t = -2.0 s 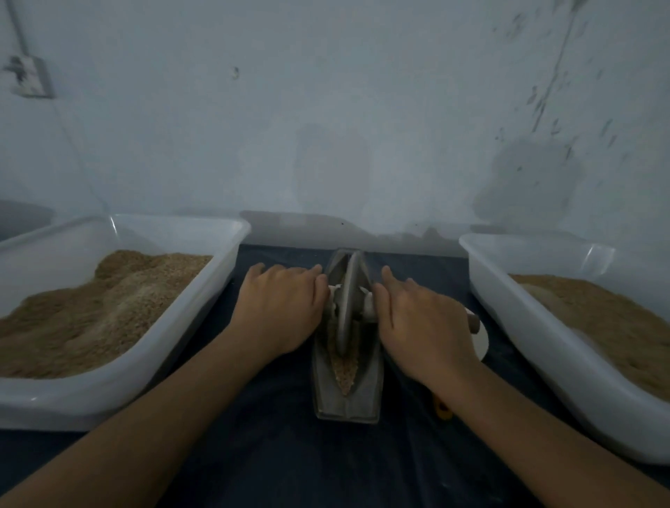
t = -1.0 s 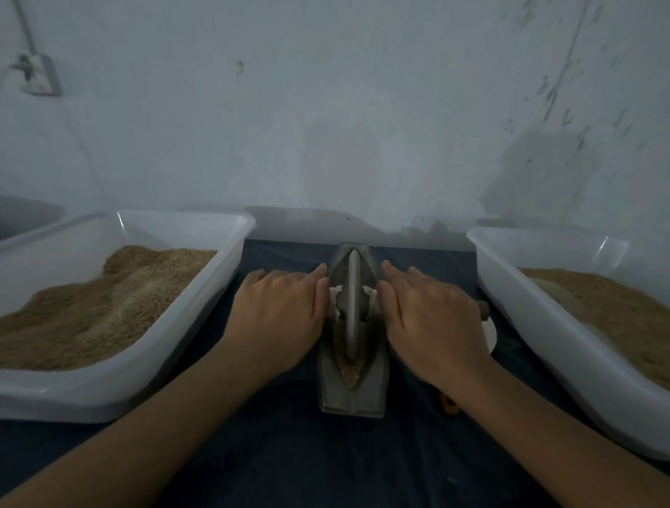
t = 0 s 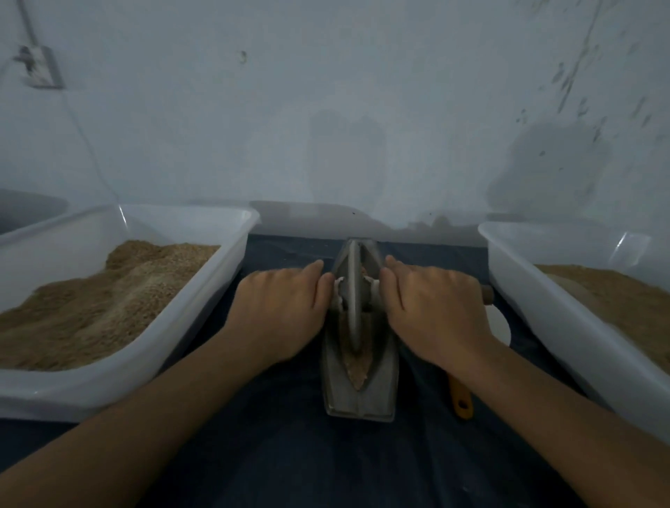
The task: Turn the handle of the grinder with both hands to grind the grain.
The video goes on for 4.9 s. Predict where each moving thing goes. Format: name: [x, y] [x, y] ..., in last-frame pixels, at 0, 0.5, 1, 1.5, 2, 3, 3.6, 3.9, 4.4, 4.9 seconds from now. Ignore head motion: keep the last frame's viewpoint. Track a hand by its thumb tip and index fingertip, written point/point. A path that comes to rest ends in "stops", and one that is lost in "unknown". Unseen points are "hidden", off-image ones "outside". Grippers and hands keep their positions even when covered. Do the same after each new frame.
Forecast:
metal grinding wheel with white-wrapped handle: [355, 293] [364, 268] [357, 277] [356, 288] [364, 255] [358, 253] [357, 292] [356, 259] [355, 290] [359, 256]
left hand: [328, 275]/[317, 278] [332, 252]/[321, 266] [328, 263]/[315, 274] [332, 276]/[316, 288] [337, 239]/[324, 253] [333, 244]/[326, 254] [329, 280]/[315, 291] [331, 252]/[320, 262] [328, 281]/[314, 290] [332, 244]/[325, 257]
right hand: [390, 267]/[392, 286] [394, 244]/[404, 270] [390, 244]/[403, 280] [392, 259]/[404, 296] [396, 238]/[401, 257] [391, 237]/[398, 248] [391, 270]/[397, 295] [383, 239]/[397, 259] [393, 261]/[400, 290] [392, 241]/[397, 256]

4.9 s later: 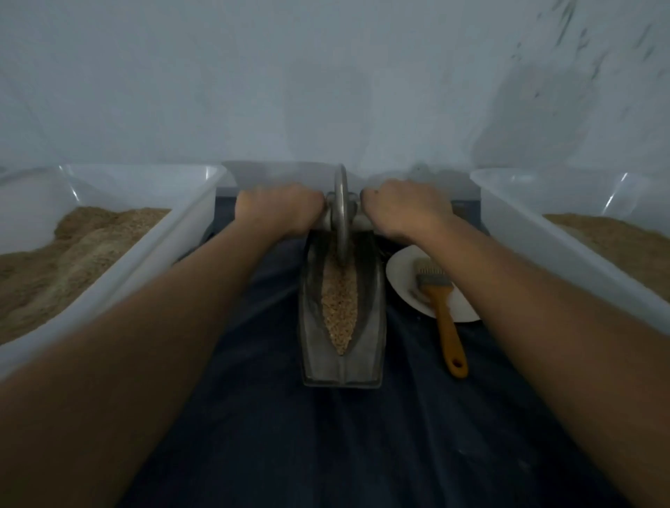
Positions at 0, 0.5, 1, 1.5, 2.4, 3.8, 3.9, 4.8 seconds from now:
metal grinding wheel with white-wrapped handle: [341, 212] [331, 253] [347, 214] [333, 256] [338, 258] [349, 238] [347, 253] [339, 258]
left hand: [310, 199]/[304, 215] [296, 243]/[288, 259] [315, 193]/[306, 210] [299, 242]/[297, 243] [304, 236]/[305, 204] [308, 207]/[300, 194] [305, 229]/[302, 195] [299, 242]/[298, 201]
right hand: [377, 193]/[383, 210] [372, 222]/[372, 215] [380, 194]/[389, 221] [374, 228]/[377, 208] [378, 231]/[378, 208] [384, 207]/[381, 222] [386, 229]/[382, 209] [381, 233]/[377, 201]

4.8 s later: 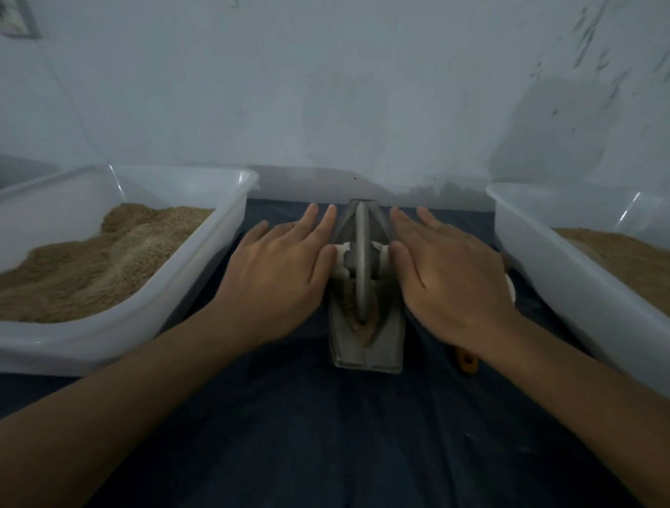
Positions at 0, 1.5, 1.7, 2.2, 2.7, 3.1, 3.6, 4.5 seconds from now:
metal grinding wheel with white-wrapped handle: [362, 260] [361, 243] [363, 227] [364, 238] [368, 260] [368, 224] [363, 243] [364, 232]
left hand: [328, 244]/[327, 208] [329, 226]/[325, 204] [330, 206]/[322, 217] [327, 221]/[321, 205] [325, 250]/[326, 211] [336, 200]/[330, 200] [329, 227]/[328, 209] [331, 223]/[317, 240]
right hand: [401, 239]/[398, 210] [393, 226]/[388, 208] [394, 210]/[393, 205] [393, 218]/[386, 208] [405, 252]/[404, 221] [396, 206]/[398, 196] [391, 229]/[392, 202] [391, 210]/[384, 216]

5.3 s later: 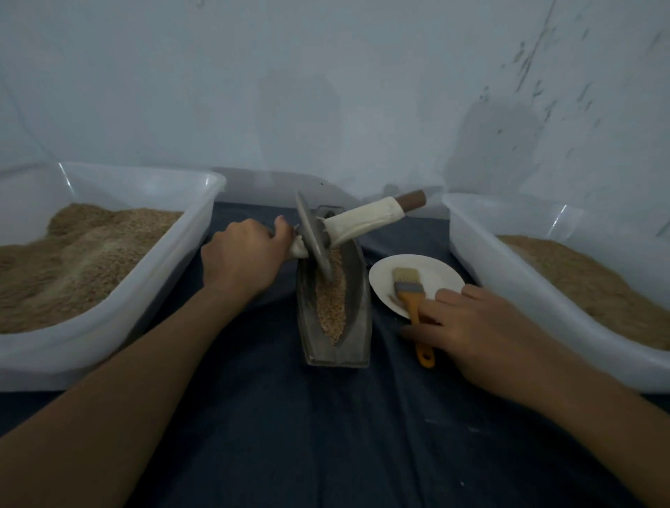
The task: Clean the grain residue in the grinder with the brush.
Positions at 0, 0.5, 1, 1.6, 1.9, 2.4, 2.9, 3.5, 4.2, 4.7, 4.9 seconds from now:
metal grinding wheel with white-wrapped handle: [314, 236] [293, 216] [279, 207] [278, 203] [284, 208] [280, 203] [273, 201] [284, 208] [289, 211] [295, 215] [295, 214]
orange-handled brush: [415, 311] [433, 249] [353, 208] [363, 214] [350, 212] [364, 204] [354, 232] [373, 241] [363, 241] [359, 233] [356, 253]
left hand: [282, 214]/[267, 261] [263, 209]/[267, 251] [251, 207]/[268, 244] [252, 211]/[279, 243] [254, 213]/[273, 244] [251, 212]/[272, 241] [247, 213]/[271, 240] [258, 212]/[275, 247] [263, 214]/[277, 247] [265, 214]/[277, 255] [265, 214]/[277, 254]
right hand: [448, 350]/[404, 337] [431, 252]/[419, 243] [363, 199]/[364, 201] [378, 180]/[383, 213] [358, 183]/[360, 208] [380, 165]/[380, 198] [361, 198]/[368, 229] [391, 169]/[391, 213] [375, 167]/[379, 213] [370, 175]/[381, 219] [362, 184]/[369, 226]

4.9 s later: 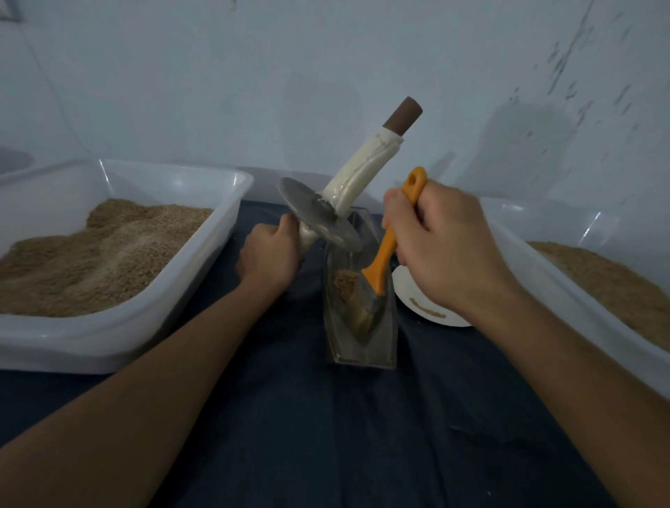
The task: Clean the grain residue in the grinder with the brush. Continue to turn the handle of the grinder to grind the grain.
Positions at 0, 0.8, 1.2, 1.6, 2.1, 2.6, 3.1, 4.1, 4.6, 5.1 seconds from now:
metal grinding wheel with white-wrapped handle: [321, 214] [322, 217] [321, 216] [321, 217] [325, 222] [338, 239] [358, 256] [357, 238] [357, 267] [361, 239]
orange-handled brush: [385, 255] [384, 247] [388, 253] [428, 218] [455, 301] [439, 316] stops
left hand: [292, 213]/[302, 253] [289, 214]/[298, 253] [288, 214]/[298, 253] [287, 214]/[296, 255] [289, 211]/[286, 255] [294, 216]/[286, 259] [322, 221]/[302, 252] [320, 218]/[309, 222] [317, 241]/[299, 263] [320, 214]/[310, 222]
right hand: [394, 185]/[398, 228] [394, 195]/[402, 236] [402, 196]/[409, 240] [466, 164]/[451, 199] [451, 300]/[438, 287] [460, 305]/[431, 300] [413, 282]/[399, 266] [396, 261]/[404, 257] [413, 273]/[422, 272] [394, 260]/[403, 257]

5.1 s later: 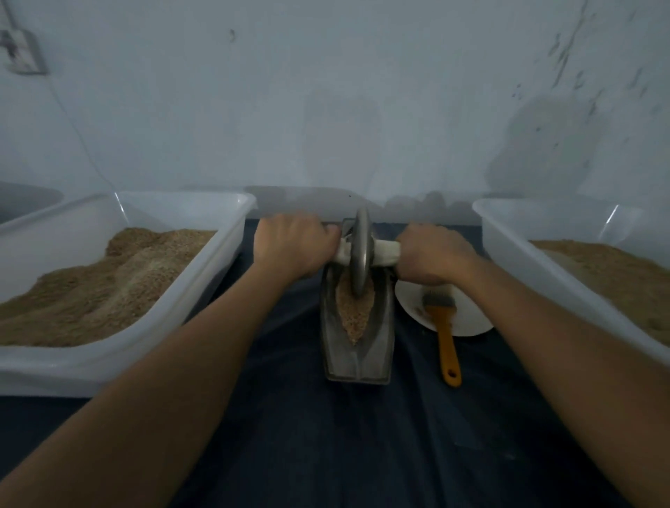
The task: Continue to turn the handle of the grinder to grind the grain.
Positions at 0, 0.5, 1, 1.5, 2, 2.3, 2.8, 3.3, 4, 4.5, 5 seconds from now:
metal grinding wheel with white-wrapped handle: [361, 251] [360, 270] [356, 263] [354, 244] [355, 280] [357, 254] [353, 276] [358, 243] [353, 256] [355, 277] [350, 247]
left hand: [319, 230]/[309, 238] [300, 283]/[309, 262] [301, 266]/[301, 261] [308, 253]/[310, 245] [284, 271]/[290, 276] [305, 253]/[304, 251] [286, 275]/[291, 274] [314, 244]/[310, 238] [304, 256]/[302, 255] [284, 265]/[292, 272] [307, 253]/[307, 251]
right hand: [397, 269]/[406, 266] [408, 281]/[416, 277] [401, 274]/[413, 268] [398, 263]/[406, 259] [421, 274]/[421, 278] [398, 269]/[406, 264] [417, 275]/[421, 276] [399, 265]/[404, 261] [399, 267]/[411, 265] [423, 287]/[426, 284] [401, 258]/[406, 257]

